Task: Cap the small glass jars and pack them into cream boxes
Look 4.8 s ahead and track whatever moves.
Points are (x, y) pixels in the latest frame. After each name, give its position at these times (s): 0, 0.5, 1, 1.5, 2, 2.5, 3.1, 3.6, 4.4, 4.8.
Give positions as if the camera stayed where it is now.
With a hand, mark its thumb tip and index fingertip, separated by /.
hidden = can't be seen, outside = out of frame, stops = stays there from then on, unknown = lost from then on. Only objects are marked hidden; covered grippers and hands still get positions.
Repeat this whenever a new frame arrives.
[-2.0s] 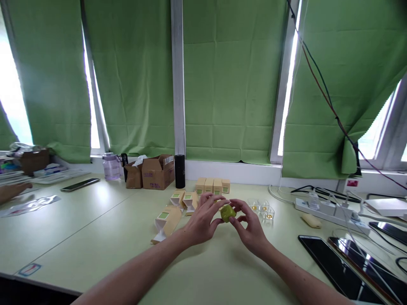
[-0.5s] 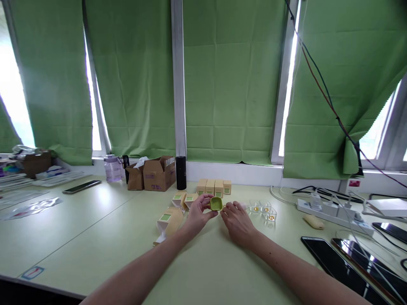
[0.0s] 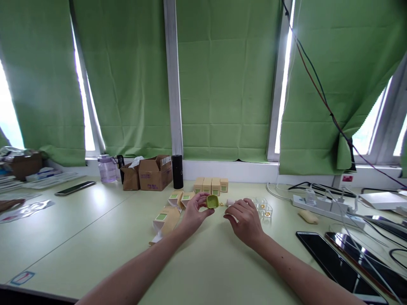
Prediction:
green square cap: (212, 202) (213, 203) (216, 207) (218, 211) (220, 213) (220, 214) (220, 216) (219, 210) stops
small gold fitting: hidden (226, 205) (226, 205) (226, 207) (223, 211) hidden hidden hidden (218, 208) (217, 208)
left hand: (216, 211)/(211, 196) (215, 212)/(212, 198) (217, 215)/(215, 200) (219, 220)/(219, 205) (221, 222)/(222, 207) (221, 223)/(222, 207) (222, 225)/(224, 210) (220, 218)/(220, 204) (219, 212)/(217, 215) (219, 211)/(217, 216)
right hand: (229, 212)/(227, 216) (234, 207)/(226, 205) (231, 202)/(228, 204) (227, 208)/(226, 206) (229, 212)/(223, 212) (229, 213)/(223, 215) (228, 215)/(222, 216) (229, 219)/(221, 203) (229, 218)/(223, 206) (228, 218)/(222, 207)

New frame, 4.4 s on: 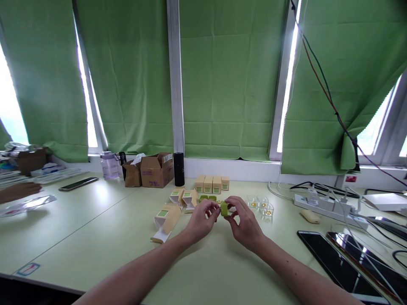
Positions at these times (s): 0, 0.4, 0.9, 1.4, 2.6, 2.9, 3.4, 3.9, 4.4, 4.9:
left hand: (220, 209)/(218, 212) (220, 209)/(218, 213) (219, 209)/(217, 213) (219, 207)/(216, 213) (220, 217)/(224, 201) stops

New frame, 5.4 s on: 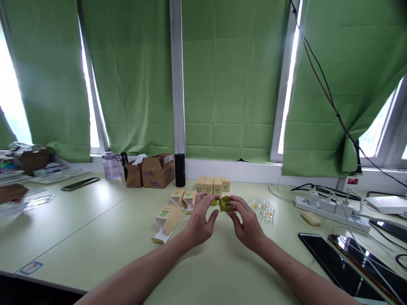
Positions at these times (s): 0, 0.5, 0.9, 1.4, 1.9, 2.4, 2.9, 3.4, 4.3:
green square cap: (225, 204) (226, 206) (223, 210) (222, 208) (218, 201) stops
white cylindrical insert: hidden hidden hidden hidden (233, 209) (232, 208) (233, 204) (231, 201) (235, 205)
right hand: (231, 212)/(226, 206) (232, 201)/(225, 208) (230, 200)/(224, 211) (228, 205)/(225, 214) (242, 200)/(239, 202) (238, 212)/(231, 203) (235, 207)/(233, 204) (234, 202)/(232, 199) (230, 204)/(232, 203)

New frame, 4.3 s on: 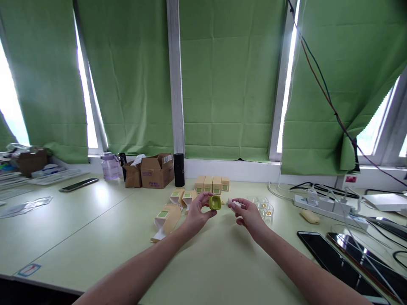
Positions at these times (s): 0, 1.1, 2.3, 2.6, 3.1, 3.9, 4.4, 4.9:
white cylindrical insert: (234, 204) (226, 208) (223, 206) (224, 208) stops
left hand: (218, 213)/(214, 197) (217, 216)/(220, 202) (220, 209)/(222, 201) (219, 209)/(224, 211) (222, 208)/(228, 208) (222, 211)/(225, 198) stops
right hand: (229, 203)/(231, 202) (223, 208)/(221, 205) (227, 204)/(223, 211) (226, 216)/(222, 203) (227, 216)/(220, 205) stops

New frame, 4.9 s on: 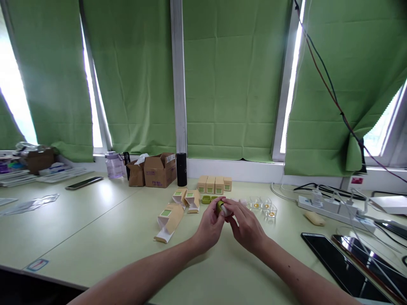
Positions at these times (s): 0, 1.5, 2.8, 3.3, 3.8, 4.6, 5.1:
green square cap: (220, 206) (221, 206) (227, 202) (229, 203) (227, 206) (220, 201) (217, 199)
white cylindrical insert: (225, 210) (224, 209) (232, 199) (233, 201) (230, 202) (225, 206) (222, 202)
small clear glass jar: (271, 214) (271, 214) (271, 214) (271, 214) (271, 214) (271, 214) (256, 216)
left hand: (226, 209)/(226, 198) (228, 210)/(229, 200) (219, 204)/(219, 195) (218, 212)/(229, 200) (221, 212)/(228, 199) (224, 203)/(225, 202) (220, 199)/(223, 202)
right hand: (230, 214)/(222, 207) (228, 214)/(222, 201) (231, 206)/(235, 194) (234, 201)/(234, 199) (234, 201)/(230, 207) (236, 201)/(230, 210) (257, 209)/(257, 209)

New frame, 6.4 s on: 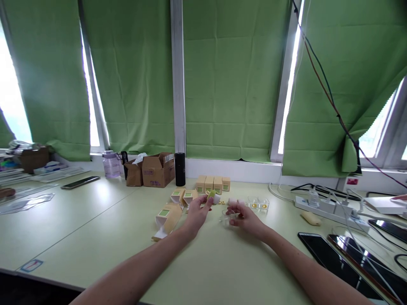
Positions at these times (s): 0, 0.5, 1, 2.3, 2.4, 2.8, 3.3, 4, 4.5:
green square cap: (212, 195) (211, 194) (212, 194) (220, 205) (220, 204) (221, 206) (221, 206) (223, 207) (227, 203)
white cylindrical insert: (216, 198) (216, 198) (216, 199) (223, 210) (223, 209) (224, 211) hidden hidden hidden
small clear glass jar: (228, 219) (234, 204) (232, 205) (227, 214) (227, 213) (227, 214) (226, 214) (227, 214) (228, 210)
left hand: (215, 196)/(217, 200) (213, 195)/(216, 201) (214, 196)/(216, 200) (223, 207)/(221, 204) (222, 206)/(221, 203) (225, 209)/(221, 205) stops
right hand: (229, 222)/(228, 209) (240, 197)/(233, 195) (229, 216)/(230, 196) (228, 212)/(225, 201) (228, 212)/(226, 202) (228, 213)/(225, 202) (228, 214)/(225, 202) (228, 212)/(226, 201) (232, 205)/(232, 196)

